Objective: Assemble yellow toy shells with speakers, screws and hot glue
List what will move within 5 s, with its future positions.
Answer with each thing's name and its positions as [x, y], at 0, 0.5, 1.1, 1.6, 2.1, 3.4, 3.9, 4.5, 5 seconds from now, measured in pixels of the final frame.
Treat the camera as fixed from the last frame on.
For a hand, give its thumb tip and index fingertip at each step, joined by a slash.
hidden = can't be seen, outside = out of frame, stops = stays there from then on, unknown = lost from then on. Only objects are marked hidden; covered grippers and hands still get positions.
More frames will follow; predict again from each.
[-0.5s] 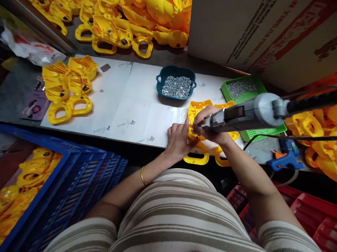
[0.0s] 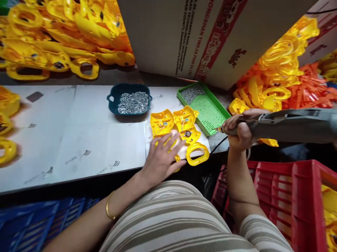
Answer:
grey electric screwdriver: [287, 126] [249, 117] [245, 122] stops
yellow toy shell with speaker: [164, 136] [155, 133] [149, 124] stops
yellow toy shell with speaker: [190, 135] [190, 135] [167, 147] [166, 148] [161, 150] hidden [154, 148] stops
blue hot glue gun: [241, 142] [241, 142] [240, 141] [242, 146] [239, 178] [209, 152] stops
left hand: [181, 160]/[182, 141] [170, 166]/[179, 158] [129, 152]/[148, 159] [118, 157]/[139, 157] [179, 155]/[179, 128] unknown
right hand: [238, 124]/[242, 116] [222, 129]/[224, 121] [236, 144]/[241, 146] [240, 157]/[238, 157] [225, 179]/[220, 170] [205, 161]/[198, 161] [205, 161]/[201, 164] [205, 162]/[205, 168] [205, 162]/[207, 169]

